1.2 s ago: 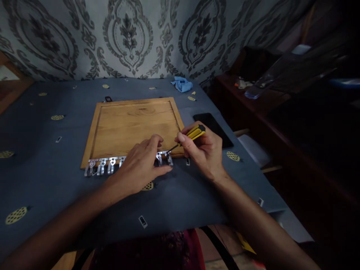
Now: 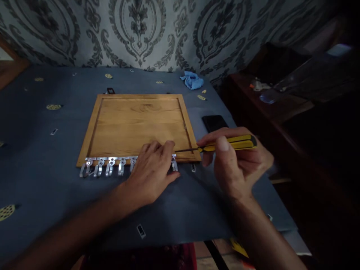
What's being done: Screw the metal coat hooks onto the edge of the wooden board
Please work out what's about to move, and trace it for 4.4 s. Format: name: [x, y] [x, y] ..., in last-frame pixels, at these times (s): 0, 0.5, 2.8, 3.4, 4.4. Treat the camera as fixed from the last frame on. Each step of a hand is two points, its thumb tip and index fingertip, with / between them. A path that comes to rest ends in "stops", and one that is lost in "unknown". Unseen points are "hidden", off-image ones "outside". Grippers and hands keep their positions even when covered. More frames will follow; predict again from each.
yellow and black screwdriver: [219, 146] [210, 144] [197, 142] [198, 147] [204, 147]
left hand: [174, 171]/[174, 151] [175, 171]/[173, 154] outside/[198, 259] outside outside
right hand: [213, 137]/[204, 143] [208, 136]/[199, 143] [195, 139]/[192, 133] [192, 149]/[190, 149] [198, 146]/[197, 144]

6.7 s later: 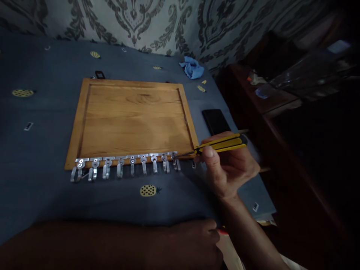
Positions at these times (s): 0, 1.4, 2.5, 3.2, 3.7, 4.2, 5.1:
yellow and black screwdriver: [214, 147] [234, 152] [213, 154] [211, 153] [213, 153] [236, 157] [210, 153]
right hand: [200, 146]/[200, 146] [218, 149]/[212, 155] [189, 147]/[198, 151] [193, 156]/[191, 154] [191, 157]/[192, 153] [211, 158]/[205, 148] [189, 157]/[191, 158]

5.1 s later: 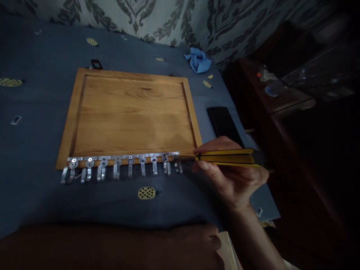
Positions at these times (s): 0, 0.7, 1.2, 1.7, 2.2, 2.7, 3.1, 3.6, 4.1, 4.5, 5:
yellow and black screwdriver: [219, 157] [246, 150] [226, 147] [222, 148] [221, 150] [233, 151] [226, 150] [221, 148] [221, 148] [223, 149] [232, 149]
right hand: [193, 160]/[197, 161] [224, 148]/[218, 150] [202, 148]/[202, 150] [196, 149]/[199, 151] [190, 152]/[200, 161] [207, 149]/[210, 155] [198, 150]/[203, 154] [196, 151]/[199, 161] [198, 152]/[197, 156] [200, 152]/[196, 148] [210, 150]/[206, 159]

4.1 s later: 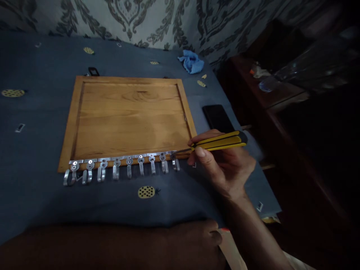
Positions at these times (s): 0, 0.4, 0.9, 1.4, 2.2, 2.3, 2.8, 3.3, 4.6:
yellow and black screwdriver: [212, 144] [214, 145] [221, 144] [214, 144] [207, 163] [207, 162] [214, 145] [211, 153] [210, 148]
right hand: [192, 148]/[191, 152] [193, 149]/[190, 145] [202, 146]/[199, 155] [194, 147]/[193, 152] [186, 165]/[182, 154] [185, 164]/[181, 152] [194, 149]/[194, 160] [184, 153]/[193, 156] [194, 153]/[191, 150]

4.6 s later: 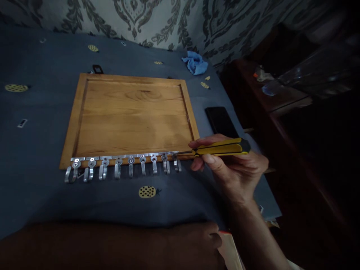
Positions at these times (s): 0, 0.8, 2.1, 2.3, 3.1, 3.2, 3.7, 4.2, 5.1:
yellow and black screwdriver: [215, 149] [216, 150] [224, 148] [221, 148] [217, 151] [216, 152] [217, 152] [227, 147] [217, 156]
right hand: [198, 154]/[196, 151] [199, 155]/[200, 142] [205, 149]/[216, 148] [202, 148]/[213, 147] [196, 156]/[202, 147] [196, 156]/[201, 147] [194, 155]/[202, 147] [209, 148]/[212, 146] [194, 158]/[200, 147]

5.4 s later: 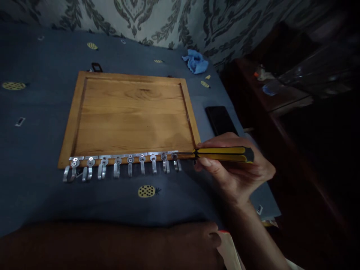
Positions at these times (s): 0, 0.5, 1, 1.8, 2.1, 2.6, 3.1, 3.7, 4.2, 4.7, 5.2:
yellow and black screwdriver: [217, 154] [217, 152] [223, 152] [222, 149] [219, 148] [217, 148] [217, 148] [224, 148] [221, 147] [217, 149] [234, 148]
left hand: [205, 269]/[194, 262] [205, 269]/[194, 263] outside/[193, 262] [205, 268]/[195, 265] [207, 269]/[195, 264] [206, 268]/[195, 264] [206, 265]/[196, 262] [208, 265]/[195, 259] [205, 262]/[196, 260] stops
right hand: [193, 156]/[202, 148] [194, 152]/[203, 152] [203, 151]/[211, 152] [204, 148]/[211, 152] [199, 147]/[207, 149] [197, 150]/[200, 150] [198, 151]/[200, 152] [206, 148]/[210, 144] [203, 148]/[202, 148] [198, 151]/[201, 147] [214, 149]/[218, 150]

